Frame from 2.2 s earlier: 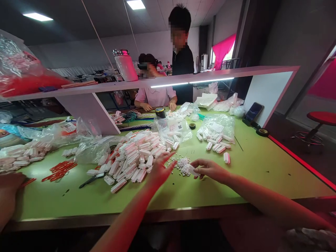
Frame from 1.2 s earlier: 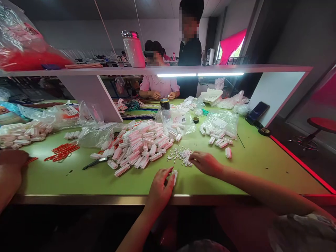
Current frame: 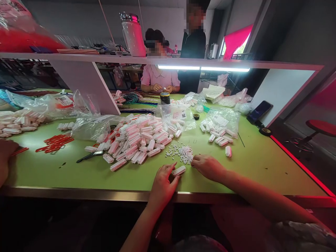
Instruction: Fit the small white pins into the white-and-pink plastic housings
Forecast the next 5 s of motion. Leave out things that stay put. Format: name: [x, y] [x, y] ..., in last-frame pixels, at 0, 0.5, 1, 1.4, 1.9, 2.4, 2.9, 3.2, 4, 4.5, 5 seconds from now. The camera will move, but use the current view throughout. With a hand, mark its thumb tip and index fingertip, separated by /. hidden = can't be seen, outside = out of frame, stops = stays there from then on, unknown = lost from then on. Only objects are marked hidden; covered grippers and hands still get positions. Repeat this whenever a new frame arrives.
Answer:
white-and-pink plastic housing: [179, 171] [182, 173] [183, 174] [183, 174] [183, 173] [185, 174] [185, 175] [184, 175] [184, 173] [184, 175] [181, 175]
left hand: [177, 175]/[178, 163] [180, 176]/[182, 166] [182, 177]/[183, 173] [182, 177]/[183, 174] [181, 176]/[183, 172] [184, 178]/[186, 173] stops
right hand: [194, 165]/[193, 168] [190, 166]/[189, 168] [190, 168]/[187, 172] [191, 173]/[189, 174] [199, 152]/[198, 155] [191, 168]/[191, 171] [192, 172]/[189, 173] [192, 173]/[187, 172] [190, 168]/[189, 171] [188, 171]/[190, 174] [190, 178]/[188, 179]

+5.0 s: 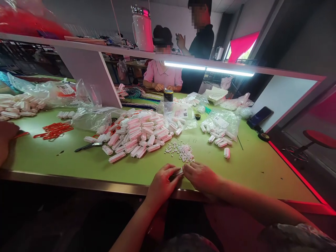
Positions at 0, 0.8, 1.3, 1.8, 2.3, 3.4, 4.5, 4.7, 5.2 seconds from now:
left hand: [182, 174]/[183, 172] [181, 173]/[183, 169] [182, 174]/[183, 171] [182, 174]/[187, 167] [181, 174]/[188, 168] [180, 173]/[183, 167] [181, 175]/[182, 163] [182, 174]/[182, 162] [181, 174]/[187, 169]
right hand: [188, 177]/[186, 177] [194, 157]/[193, 159] [186, 168]/[186, 170] [197, 154]/[195, 156] [196, 160]/[194, 164] [200, 158]/[197, 159] [185, 169]/[184, 171] [186, 167]/[183, 169] [198, 155]/[195, 157]

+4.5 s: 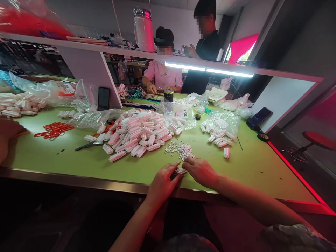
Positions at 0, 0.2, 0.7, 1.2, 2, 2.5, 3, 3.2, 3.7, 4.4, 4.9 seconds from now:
left hand: [181, 174]/[182, 163] [181, 173]/[181, 162] [181, 173]/[186, 168] [182, 172]/[186, 168] [179, 172]/[181, 162] [180, 173]/[181, 163] [181, 173]/[182, 161] [181, 173]/[182, 161] [182, 173]/[185, 167] stops
right hand: [185, 169]/[184, 170] [186, 166]/[183, 168] [197, 154]/[195, 157] [197, 154]/[196, 157] [187, 162]/[184, 166] [184, 167]/[182, 169] [185, 171]/[183, 170] [186, 174]/[180, 174] [194, 158]/[193, 160] [195, 156]/[196, 158] [194, 156]/[191, 158]

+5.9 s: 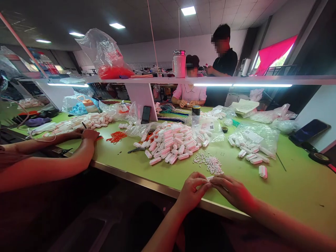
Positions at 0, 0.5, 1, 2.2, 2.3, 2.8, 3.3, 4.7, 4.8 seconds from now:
left hand: [210, 184]/[212, 187] [211, 185]/[212, 188] [211, 186]/[213, 190] [208, 183]/[208, 179] [207, 183]/[208, 179] [207, 183]/[207, 180] [206, 182]/[206, 179] [209, 184]/[209, 180] [209, 184]/[209, 181]
right hand: [215, 186]/[209, 183] [216, 186]/[211, 188] [215, 186]/[209, 188] [217, 180]/[216, 181] [217, 181]/[216, 182] [218, 186]/[214, 184] [228, 165]/[226, 167] [216, 179]/[213, 181] [215, 181]/[214, 182]

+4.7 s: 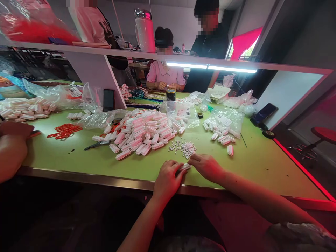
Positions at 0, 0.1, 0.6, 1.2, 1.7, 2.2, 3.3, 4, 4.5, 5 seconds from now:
right hand: [191, 164]/[189, 165] [190, 165]/[189, 166] [190, 170]/[188, 170] [199, 157]/[197, 159] [193, 160]/[190, 163] [192, 165]/[189, 166] [190, 166]/[191, 168] [191, 170]/[191, 173] [197, 157]/[194, 159] [196, 158]/[196, 160]

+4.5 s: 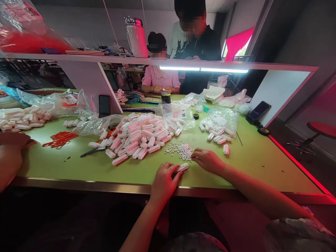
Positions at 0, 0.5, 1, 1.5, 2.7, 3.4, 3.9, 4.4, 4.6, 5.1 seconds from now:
right hand: [193, 158]/[191, 160] [193, 159]/[192, 161] [185, 170]/[181, 171] [184, 168]/[182, 172] [188, 162]/[188, 166] [195, 153]/[193, 155] [194, 157]/[192, 160] [193, 156]/[192, 160] [194, 155]/[193, 158] [196, 157]/[196, 160]

